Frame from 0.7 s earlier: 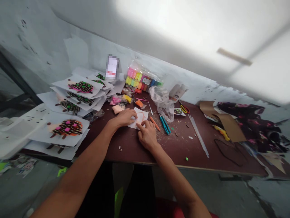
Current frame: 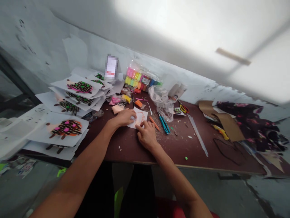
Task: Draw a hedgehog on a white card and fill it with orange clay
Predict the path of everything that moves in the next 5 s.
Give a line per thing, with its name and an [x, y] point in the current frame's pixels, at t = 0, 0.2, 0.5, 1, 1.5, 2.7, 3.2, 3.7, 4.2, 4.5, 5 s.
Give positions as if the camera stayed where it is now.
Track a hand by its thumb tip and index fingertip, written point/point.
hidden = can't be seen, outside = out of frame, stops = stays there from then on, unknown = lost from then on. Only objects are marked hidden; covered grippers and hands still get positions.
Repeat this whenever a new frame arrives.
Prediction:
right hand: [139, 131]/[135, 128] [140, 130]/[136, 125] [138, 131]/[135, 126] [141, 129]/[136, 123] [142, 128]/[138, 123] [144, 128]/[139, 124] [143, 128]/[138, 124] [141, 130]/[134, 126] [140, 131]/[132, 127] [140, 131]/[133, 127] [144, 126]/[146, 126]

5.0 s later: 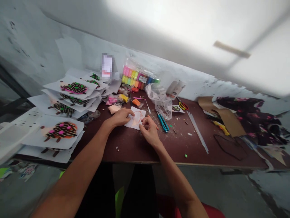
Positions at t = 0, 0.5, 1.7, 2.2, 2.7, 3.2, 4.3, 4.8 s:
left hand: [128, 118]/[134, 116] [128, 113]/[127, 114] [129, 111]/[131, 112] [130, 114]/[133, 114] [128, 127]/[134, 116] [128, 128]/[134, 117] [123, 127]/[132, 116] [120, 118]/[132, 116]
right hand: [142, 125]/[144, 125] [144, 122]/[145, 124] [155, 121]/[154, 120] [138, 122]/[134, 122] [137, 125]/[130, 123] [134, 125]/[129, 123] [137, 124]/[128, 120] [133, 126]/[125, 124]

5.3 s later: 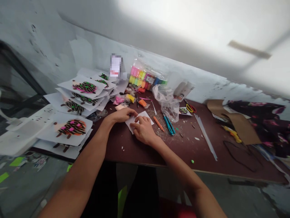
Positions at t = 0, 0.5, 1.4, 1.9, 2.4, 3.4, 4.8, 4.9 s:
left hand: [126, 119]/[136, 118] [126, 118]/[136, 117] [128, 124]/[137, 117] [127, 122]/[136, 117] [126, 121]/[136, 117] [127, 119]/[136, 117] [132, 115]/[134, 115] [133, 114]/[134, 116]
right hand: [133, 129]/[129, 126] [132, 128]/[128, 126] [134, 132]/[128, 126] [134, 131]/[128, 125] [132, 131]/[128, 125] [133, 128]/[129, 124] [151, 121]/[147, 119] [149, 121]/[145, 119]

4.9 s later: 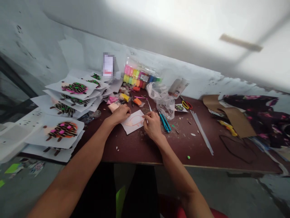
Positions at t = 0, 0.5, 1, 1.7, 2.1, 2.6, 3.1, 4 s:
left hand: [128, 113]/[130, 115] [130, 113]/[132, 114] [130, 115]/[132, 116] [124, 119]/[130, 119] stops
right hand: [145, 119]/[141, 117] [145, 117]/[139, 116] [139, 127]/[133, 127] [134, 129]/[127, 128] [136, 128]/[127, 127] [136, 129]/[129, 130] [136, 129]/[128, 129] [134, 129]/[126, 129]

